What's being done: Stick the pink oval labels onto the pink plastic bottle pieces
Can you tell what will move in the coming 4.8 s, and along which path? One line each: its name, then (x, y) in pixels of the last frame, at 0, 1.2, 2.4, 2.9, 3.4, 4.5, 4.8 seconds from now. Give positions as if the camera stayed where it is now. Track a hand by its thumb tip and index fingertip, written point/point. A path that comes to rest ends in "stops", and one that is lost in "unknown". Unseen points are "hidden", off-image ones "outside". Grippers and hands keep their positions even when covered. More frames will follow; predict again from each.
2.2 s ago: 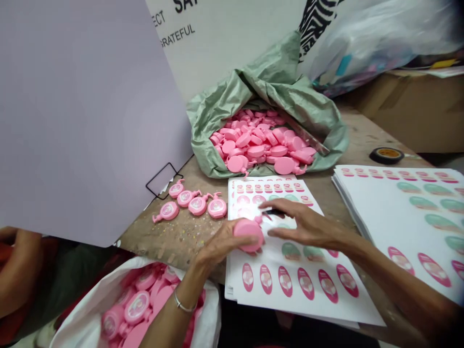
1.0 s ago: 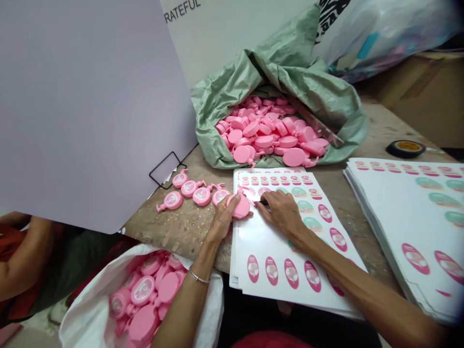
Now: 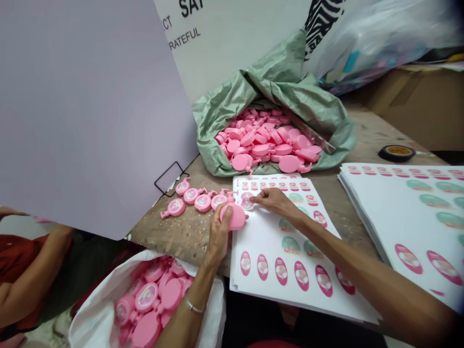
pink plastic bottle piece: (233, 217) (259, 226) (258, 225) (259, 222) (256, 228) (190, 213) (190, 213)
pink plastic bottle piece: (289, 163) (289, 163) (289, 163) (289, 163) (289, 163) (257, 249) (252, 227)
small black blade tool: (262, 196) (289, 223) (287, 222) (281, 217) (270, 204) (278, 250) (289, 194)
pink oval label: (248, 200) (258, 224) (258, 223) (258, 219) (256, 227) (189, 212) (189, 212)
left hand: (233, 207)/(235, 204) (241, 208)/(261, 210) (248, 209)/(262, 209) (267, 220)/(265, 213) (252, 214)/(255, 213) (255, 227)/(270, 240) (260, 220)/(259, 214)
right hand: (249, 199)/(261, 203) (269, 221)/(266, 218) (268, 220)/(266, 217) (273, 217)/(276, 204) (256, 210)/(265, 192) (280, 239)/(260, 238) (285, 195)/(283, 194)

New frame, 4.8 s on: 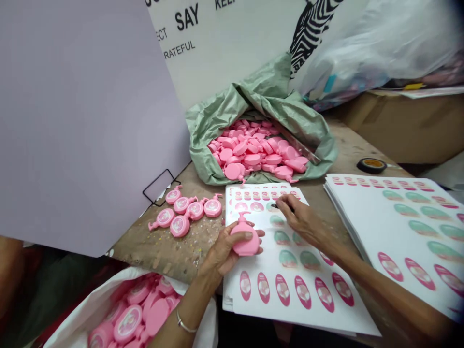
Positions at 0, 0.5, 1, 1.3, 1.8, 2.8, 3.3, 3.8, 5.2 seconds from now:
pink plastic bottle piece: (245, 240) (247, 213) (249, 215) (248, 215) (250, 217) (250, 222) (249, 222) (248, 221) (241, 231)
small black blade tool: (280, 205) (271, 202) (273, 202) (271, 204) (266, 194) (279, 218) (279, 217) (278, 216) (258, 198)
pink oval label: (257, 207) (257, 207) (257, 207) (257, 205) (251, 197) (250, 220) (249, 219) (248, 219) (241, 229)
left hand: (253, 233)/(252, 226) (253, 207)/(249, 205) (253, 210)/(248, 203) (252, 211)/(248, 204) (255, 212)/(251, 206) (232, 202)/(254, 207) (230, 202)/(252, 205) (230, 200)/(252, 204) (241, 218)/(248, 222)
right hand: (276, 207)/(274, 205) (269, 202)/(268, 203) (270, 202)/(270, 205) (267, 205)/(270, 206) (257, 190)/(268, 197) (261, 217)/(260, 216) (260, 216)/(260, 215) (259, 217)/(259, 214) (244, 203)/(252, 193)

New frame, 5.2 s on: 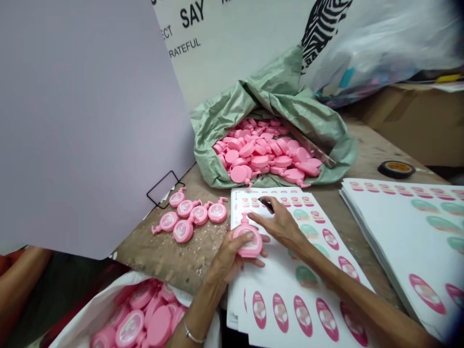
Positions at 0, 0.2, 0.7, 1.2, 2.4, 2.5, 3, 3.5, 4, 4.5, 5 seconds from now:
pink plastic bottle piece: (247, 241) (206, 224) (172, 250) stops
pink plastic bottle piece: (241, 174) (241, 172) (243, 232) (239, 222) (241, 224) (241, 224) (241, 220) (248, 228) (247, 227) (246, 226) (222, 237)
small black blade tool: (267, 204) (257, 182) (270, 209) (261, 210) (259, 205) (259, 204) (276, 210) (277, 223) (276, 223) (277, 221) (273, 195)
pink oval label: (247, 239) (206, 223) (173, 254) stops
pink oval label: hidden hidden hidden (250, 215) (244, 208) (243, 208) (250, 213) (248, 228) (246, 228) (245, 226) (222, 237)
left hand: (248, 228)/(256, 231) (211, 216)/(209, 217) (256, 233)/(254, 228) (242, 212)/(243, 213) (243, 214)/(245, 213) (244, 214)/(245, 213) (229, 206)/(240, 206) (232, 209)/(253, 212) (228, 208)/(252, 212) (253, 224)/(253, 215) (224, 228)/(226, 227)
right hand: (252, 210)/(259, 198) (249, 182)/(254, 185) (260, 215)/(258, 217) (261, 210)/(262, 212) (250, 210)/(259, 211) (246, 208)/(259, 211) (261, 209)/(256, 204) (259, 223)/(256, 218) (256, 224)/(255, 218) (259, 222)/(257, 213) (258, 202)/(264, 188)

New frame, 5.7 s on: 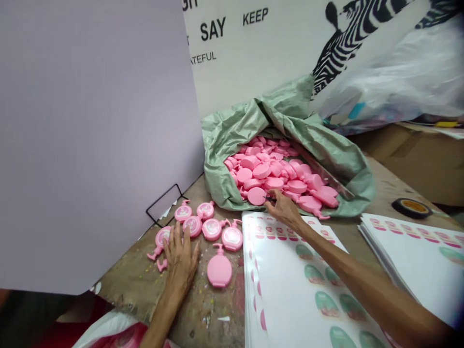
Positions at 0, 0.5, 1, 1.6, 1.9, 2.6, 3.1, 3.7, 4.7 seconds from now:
pink plastic bottle piece: (219, 270) (194, 262) stops
pink plastic bottle piece: (257, 196) (285, 206) (313, 345) (322, 318) (311, 310) (282, 311) (276, 315) (272, 304) (303, 310)
small black blade tool: (272, 200) (300, 205) (404, 341) outside outside (352, 329) (328, 328) (338, 327) (353, 315)
white sheet of oval labels: (316, 288) (316, 288) (316, 312) outside outside stops
pink oval label: hidden hidden hidden (300, 325) (300, 325) (300, 325) (300, 325) (303, 324) (300, 304)
left hand: (192, 241)/(186, 226) (232, 269)/(235, 250) (310, 314)/(288, 294) (324, 302)/(304, 289) (314, 292)/(295, 281) (284, 293)/(274, 286) (277, 298)/(273, 290) (275, 290)/(266, 279) (273, 274)/(295, 273)
right hand: (266, 201)/(268, 193) (287, 209)/(287, 216) (382, 339)/(391, 328) outside outside (346, 330)/(343, 324) (323, 324)/(321, 322) (323, 322)/(334, 325) (327, 308)/(313, 295)

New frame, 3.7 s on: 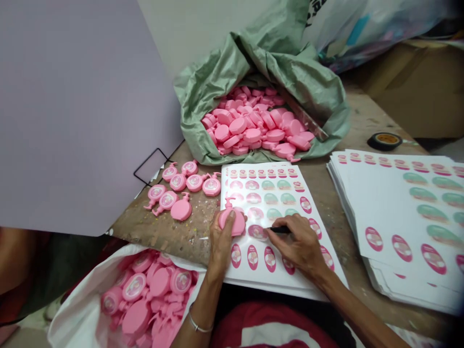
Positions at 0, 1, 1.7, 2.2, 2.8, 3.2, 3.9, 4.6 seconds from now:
pink plastic bottle piece: (232, 221) (248, 217) (245, 218) (185, 204) (194, 199) stops
pink plastic bottle piece: (285, 150) (285, 150) (285, 150) (287, 151) (226, 212) (229, 208) (235, 208) (241, 209)
small black blade tool: (279, 229) (279, 214) (281, 198) (274, 201) (267, 203) (254, 224) (271, 207) (267, 206)
pink oval label: (257, 232) (248, 216) (245, 216) (218, 206) (194, 198) stops
pink oval label: hidden hidden hidden (236, 229) (236, 229) (236, 229) (243, 209) (240, 208)
left hand: (234, 212)/(234, 209) (228, 199)/(250, 199) (257, 218)/(252, 207) (196, 198)/(184, 190) (233, 207)/(237, 205) (233, 202)/(234, 199) (226, 195)/(235, 193) (222, 192)/(243, 192)
right hand: (269, 228)/(277, 229) (261, 213)/(257, 208) (259, 210)/(269, 191) (296, 155)/(296, 159) (254, 206)/(254, 202) (250, 222)/(253, 226) (256, 209)/(255, 204) (253, 206)/(249, 201)

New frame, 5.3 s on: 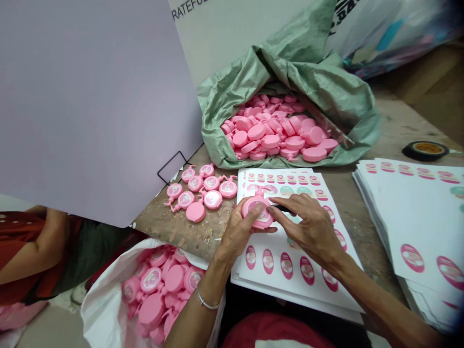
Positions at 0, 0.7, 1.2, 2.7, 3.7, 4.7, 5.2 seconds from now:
pink plastic bottle piece: (257, 212) (213, 195) (215, 216) stops
pink plastic bottle piece: (314, 154) (316, 150) (285, 198) (266, 215) hidden (214, 193) (213, 197)
pink plastic bottle piece: (328, 145) (328, 145) (328, 145) (328, 145) (328, 145) (281, 170) (241, 215)
small black blade tool: (284, 208) (317, 152) (289, 216) (304, 215) (294, 214) (305, 164) (269, 208)
pink oval label: (273, 217) (273, 217) hidden (269, 214) (266, 215) (214, 192) (213, 196)
left hand: (261, 203)/(265, 199) (222, 189)/(207, 179) (275, 192)/(269, 186) (248, 198)/(265, 201) unknown
right hand: (273, 208)/(271, 200) (317, 155)/(322, 152) (288, 211)/(287, 202) (283, 210)/(278, 207) (277, 212)/(275, 208) (291, 169)/(291, 174) (267, 208)/(268, 208)

